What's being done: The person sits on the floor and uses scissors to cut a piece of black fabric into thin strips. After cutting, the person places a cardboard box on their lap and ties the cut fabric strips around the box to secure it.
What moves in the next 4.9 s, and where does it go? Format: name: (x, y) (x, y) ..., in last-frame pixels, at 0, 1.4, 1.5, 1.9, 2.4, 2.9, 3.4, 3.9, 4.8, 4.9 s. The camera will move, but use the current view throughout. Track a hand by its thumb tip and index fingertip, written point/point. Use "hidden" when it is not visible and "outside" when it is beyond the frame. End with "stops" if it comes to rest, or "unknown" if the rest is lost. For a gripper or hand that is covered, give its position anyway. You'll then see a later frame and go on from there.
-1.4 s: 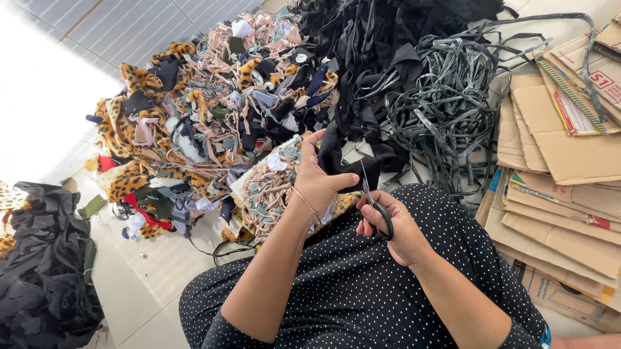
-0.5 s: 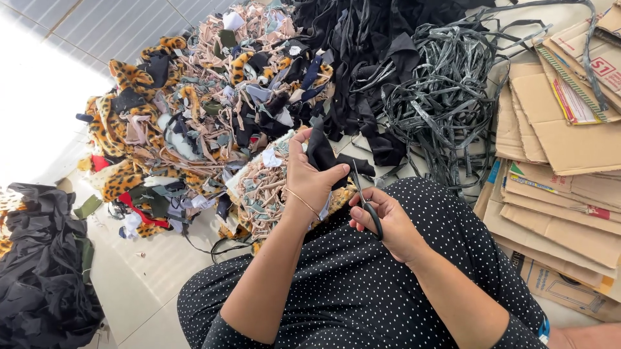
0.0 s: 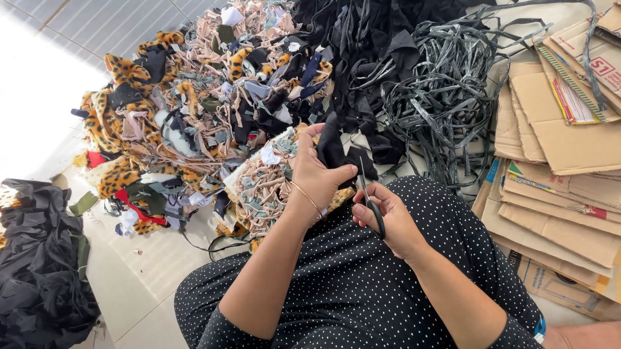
black-handled scissors: (369, 201) (371, 193) (370, 193) (370, 194) (398, 179) (354, 173) (302, 184) (304, 193) (375, 136) (368, 136)
wide black fabric piece: (336, 151) (338, 154) (339, 154) (339, 155) (324, 171) (277, 218) (235, 234) (237, 234) (252, 229) (251, 228)
small black fabric scrap: (387, 148) (387, 148) (387, 148) (387, 148) (387, 148) (387, 148) (387, 148) (387, 148) (377, 140) (376, 145)
left hand: (358, 168)/(328, 126) (355, 162)/(326, 127) (356, 161)/(326, 126) (358, 164)/(330, 127) (326, 163)/(323, 141) (285, 218)/(275, 187) (249, 227)/(231, 210) (254, 243)/(241, 220) (277, 229)/(264, 211) (281, 231)/(268, 213)
right hand: (349, 207)/(353, 201) (351, 202)/(359, 198) (351, 204)/(359, 198) (351, 203)/(360, 198) (372, 182)/(385, 170) (330, 186)/(345, 165) (289, 197)/(294, 174) (293, 200)/(298, 177) (368, 156)/(381, 135) (364, 155)/(374, 136)

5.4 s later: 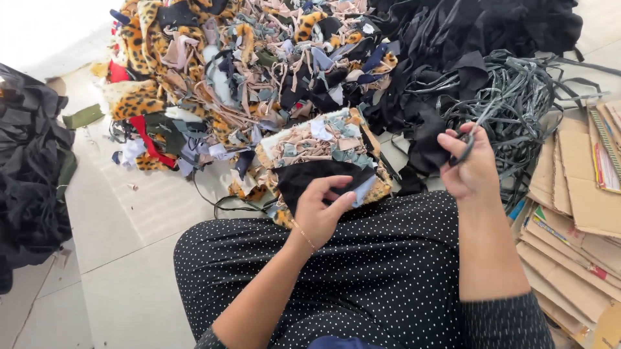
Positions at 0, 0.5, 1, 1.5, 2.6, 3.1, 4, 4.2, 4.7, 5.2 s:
black-handled scissors: (469, 141) (390, 172) (358, 203) (330, 193) (317, 176) (317, 178) (324, 179) (389, 143) (366, 148) (389, 143)
small black fabric scrap: (427, 143) (344, 161) (307, 140) (308, 166) (332, 156) (332, 155) (335, 157) (330, 156) (331, 158) (338, 163)
left hand: (355, 197)/(350, 179) (344, 166)/(341, 151) (313, 140)/(319, 114) (301, 170)/(313, 148) (300, 153)/(295, 146) (304, 153)/(300, 149) (303, 156)/(300, 154) (297, 156)/(291, 153) (301, 158)/(298, 157) (317, 170)/(306, 160)
right hand: (442, 137)/(463, 129) (358, 176)/(380, 165) (347, 222)/(342, 205) (329, 187)/(316, 197) (302, 175)/(307, 178) (302, 176)/(308, 181) (305, 186)/(315, 187) (366, 155)/(379, 143) (359, 163)/(361, 151) (378, 157)/(383, 145)

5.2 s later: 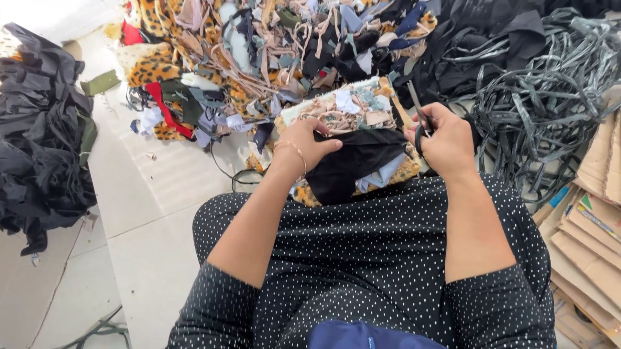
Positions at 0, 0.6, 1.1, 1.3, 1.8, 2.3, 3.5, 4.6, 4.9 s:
black-handled scissors: (421, 118) (419, 130) (438, 142) (435, 154) (429, 156) (432, 154) (468, 117) (496, 96) (481, 89)
wide black fabric piece: (342, 167) (363, 148) (373, 151) (370, 157) (367, 158) (372, 166) (346, 170) stops
triangular black fabric piece: (466, 135) (466, 135) (466, 135) (466, 135) (466, 135) (466, 135) (462, 137) (459, 109) (404, 121)
left hand: (338, 147)/(327, 135) (374, 144)/(371, 96) (360, 158)/(357, 126) (352, 180)/(349, 154) (336, 180)/(337, 159) (340, 182)/(339, 168) (413, 172)/(417, 160) (444, 176)/(419, 115) (385, 135)/(385, 124)
right hand: (407, 135)/(414, 121) (388, 143)/(405, 126) (406, 149)/(428, 138) (414, 166)/(428, 154) (410, 162)/(424, 151) (423, 163)/(433, 147) (469, 132)/(466, 122) (452, 110)/(480, 98) (439, 88)/(467, 88)

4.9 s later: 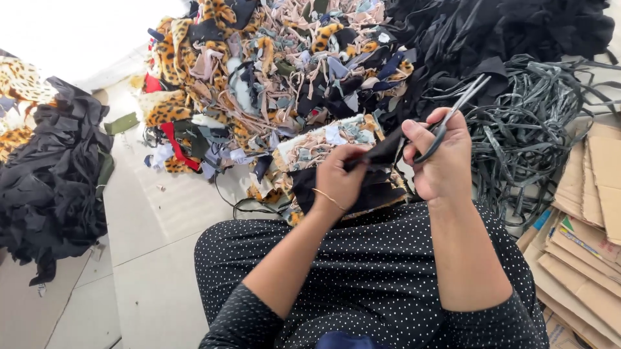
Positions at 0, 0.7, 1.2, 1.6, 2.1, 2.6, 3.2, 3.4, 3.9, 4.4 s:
black-handled scissors: (444, 122) (353, 136) (376, 125) (387, 128) (393, 123) (389, 134) (393, 137) (369, 150) (381, 140) (375, 145)
triangular black fabric piece: (384, 150) (321, 159) (317, 160) (323, 153) (322, 153) (320, 159) (325, 161) stops
left hand: (369, 163)/(368, 154) (295, 172)/(289, 149) (278, 167)/(274, 149) (274, 137)/(262, 130) (313, 184)/(310, 176) (289, 187)/(294, 181) (279, 169)/(278, 165) (276, 146)/(274, 147) (279, 133)/(279, 131) (289, 158)/(296, 155)
right hand: (410, 122)/(433, 122) (347, 150)/(354, 132) (359, 136)/(370, 125) (369, 139)/(380, 129) (377, 134)/(387, 124) (377, 151)/(383, 139) (388, 156)/(388, 143) (368, 161)/(364, 141) (370, 155)/(373, 141) (366, 160)/(371, 142)

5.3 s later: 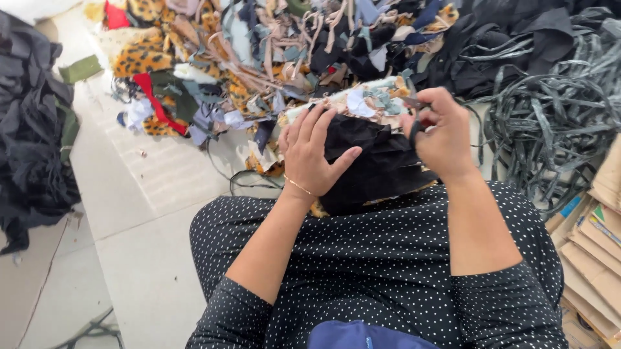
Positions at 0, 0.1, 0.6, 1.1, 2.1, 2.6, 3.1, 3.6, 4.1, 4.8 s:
black-handled scissors: (417, 116) (409, 117) (496, 92) (463, 85) outside outside outside (548, 159) (482, 166) (468, 159)
triangular black fabric piece: (351, 136) (356, 134) (371, 155) stops
long black fabric strip: hidden hidden hidden (447, 97) outside (613, 155) (604, 142) (456, 127) (448, 112) (447, 117)
left hand: (364, 149)/(334, 108) (359, 145)/(336, 108) (390, 138)/(370, 101) (427, 143)/(420, 112) (521, 99)/(543, 86) (560, 167)/(564, 156) (464, 107)/(466, 86) (435, 91)/(426, 99) (466, 92)/(459, 97) (451, 131)/(442, 127)
right hand: (403, 117)/(410, 102) (394, 121)/(405, 104) (479, 104)/(491, 93) (450, 91)/(459, 85) outside outside outside (519, 151)/(530, 125) (479, 169)/(453, 167) (450, 173)/(448, 172)

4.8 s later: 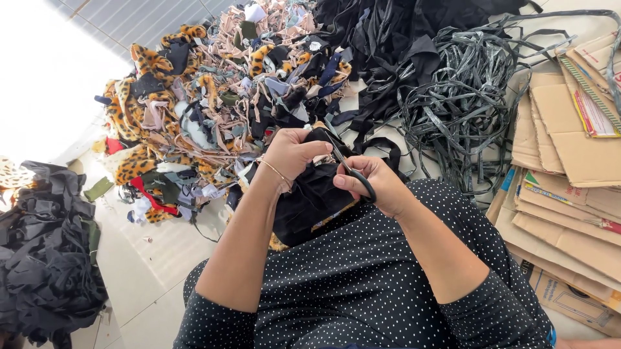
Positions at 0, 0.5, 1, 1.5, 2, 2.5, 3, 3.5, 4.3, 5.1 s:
black-handled scissors: (346, 166) (348, 168) (352, 169) (350, 166) (364, 161) (363, 158) (359, 146) (333, 152) (432, 129) (425, 117)
long black fabric strip: (325, 139) (332, 147) (342, 152) (348, 153) (375, 148) (334, 164) (318, 160) (301, 163) (396, 157) (372, 141)
left hand: (327, 149)/(319, 149) (333, 161)/(325, 159) (335, 153)/(336, 154) (336, 162)/(340, 164) (277, 116)/(273, 104) (311, 174)/(314, 168) (258, 177)/(270, 175) (259, 164)/(253, 153) (318, 174)/(316, 158) (355, 169)/(355, 153)
right hand: (334, 181)/(339, 180) (333, 186)/(339, 180) (336, 187)/(343, 181) (338, 186)/(347, 180) (346, 169)/(355, 168) (356, 142)/(356, 148) (334, 148)/(351, 140) (321, 158)/(335, 146) (413, 144)/(424, 134) (402, 124)/(412, 116)

